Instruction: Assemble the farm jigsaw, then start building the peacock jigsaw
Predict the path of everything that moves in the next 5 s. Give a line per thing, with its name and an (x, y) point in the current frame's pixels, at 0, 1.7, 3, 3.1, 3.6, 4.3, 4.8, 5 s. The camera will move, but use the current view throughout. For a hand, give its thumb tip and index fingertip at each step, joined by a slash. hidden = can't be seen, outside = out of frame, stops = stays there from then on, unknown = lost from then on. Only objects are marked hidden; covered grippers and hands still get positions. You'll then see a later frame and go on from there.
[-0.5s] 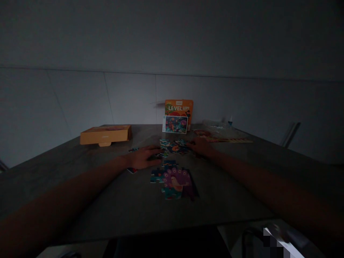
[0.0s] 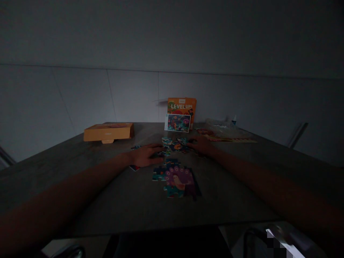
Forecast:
dark red jigsaw piece: hidden (191, 146) (203, 153) stops
dark blue jigsaw piece: hidden hidden (188, 147) (188, 147) (188, 147) (188, 145) (192, 140) (192, 140)
left hand: (163, 160)/(166, 150) (156, 144)/(157, 140) (148, 146)/(153, 144) (148, 147)/(153, 145) (150, 149)/(153, 148) (154, 149)/(158, 149) (154, 149)/(160, 148) (154, 150)/(162, 146)

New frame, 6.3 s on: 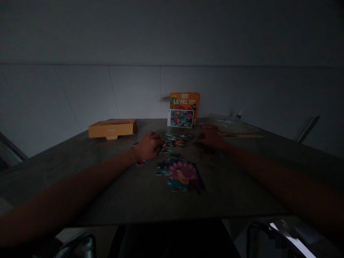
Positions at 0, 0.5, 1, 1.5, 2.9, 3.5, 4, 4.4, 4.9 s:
navy jigsaw piece with yellow marking: hidden (179, 144) (179, 143) (180, 140) (170, 149) (167, 155) stops
left hand: (158, 147)/(166, 144) (158, 147)/(166, 145) (159, 147)/(166, 145) (158, 147)/(165, 145) (167, 151)/(174, 145) (166, 151)/(166, 154) (166, 153)/(164, 156) (165, 153)/(162, 156) (166, 155)/(162, 158)
right hand: (199, 140)/(197, 138) (185, 148)/(183, 143) (188, 148)/(180, 143) (187, 142)/(184, 144) (177, 164)/(173, 155) (180, 167)/(172, 156) stops

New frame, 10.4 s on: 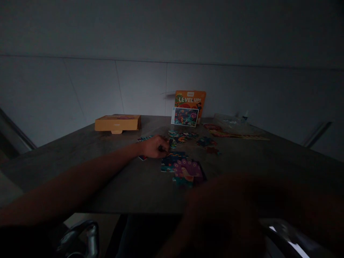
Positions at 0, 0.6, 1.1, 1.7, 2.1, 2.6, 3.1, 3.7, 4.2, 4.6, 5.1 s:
teal patterned jigsaw piece: hidden hidden hidden (161, 137) (175, 141) (181, 138) (181, 139) (180, 140) stops
turquoise jigsaw piece: hidden hidden hidden hidden hidden (146, 139) (146, 140) (149, 139) (153, 139) (160, 137) (158, 139)
left hand: (168, 154)/(162, 157) (169, 155)/(163, 156) (163, 145)/(166, 148) (160, 141)/(159, 138) (171, 140)/(172, 139) (151, 133)/(146, 136) (150, 141)/(145, 142) (152, 134)/(155, 132) (154, 134)/(158, 134) (155, 134)/(159, 136) (156, 137)/(160, 139)
right hand: (210, 246)/(161, 234) (185, 150)/(179, 148) (190, 149)/(183, 149) (192, 147)/(187, 148) (182, 144)/(181, 145) (186, 138)/(187, 143) (185, 140)/(185, 143) stops

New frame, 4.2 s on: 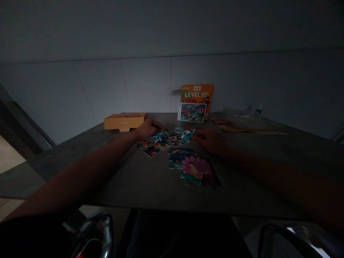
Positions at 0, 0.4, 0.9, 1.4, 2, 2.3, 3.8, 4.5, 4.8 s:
turquoise jigsaw piece: (160, 136) (167, 134) (165, 136) (167, 135) hidden hidden hidden hidden hidden
left hand: (160, 131)/(165, 131) (162, 131)/(166, 133) (163, 134)/(166, 136) (164, 133)/(168, 132) (175, 145)/(178, 140) (175, 144)/(178, 140) (165, 138)/(168, 138) (172, 140)/(172, 138) (173, 142)/(175, 138)
right hand: (192, 137)/(192, 140) (192, 137)/(192, 140) (191, 139)/(191, 142) (190, 138)/(191, 143) (192, 140)/(190, 133) (193, 139)/(192, 133) (190, 144)/(189, 141) (192, 143)/(188, 136) (192, 143)/(187, 137)

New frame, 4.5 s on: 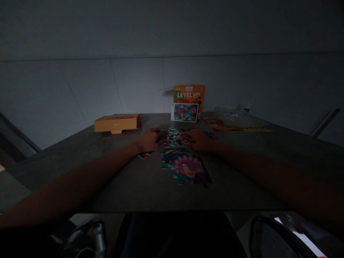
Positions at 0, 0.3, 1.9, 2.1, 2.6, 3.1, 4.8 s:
dark blue jigsaw piece: (210, 135) (210, 135) (201, 129) (193, 129) (184, 130) (178, 124) hidden
left hand: (165, 140)/(166, 138) (167, 142)/(169, 138) (166, 140)/(169, 137) (172, 140)/(176, 130) (168, 141)/(179, 135) (165, 138)/(174, 126) (155, 139)/(160, 138)
right hand: (185, 143)/(181, 136) (186, 143)/(180, 137) (199, 133)/(200, 130) (193, 131)/(192, 128) (194, 129)/(190, 126) (190, 138)/(189, 134) (193, 137)/(189, 135)

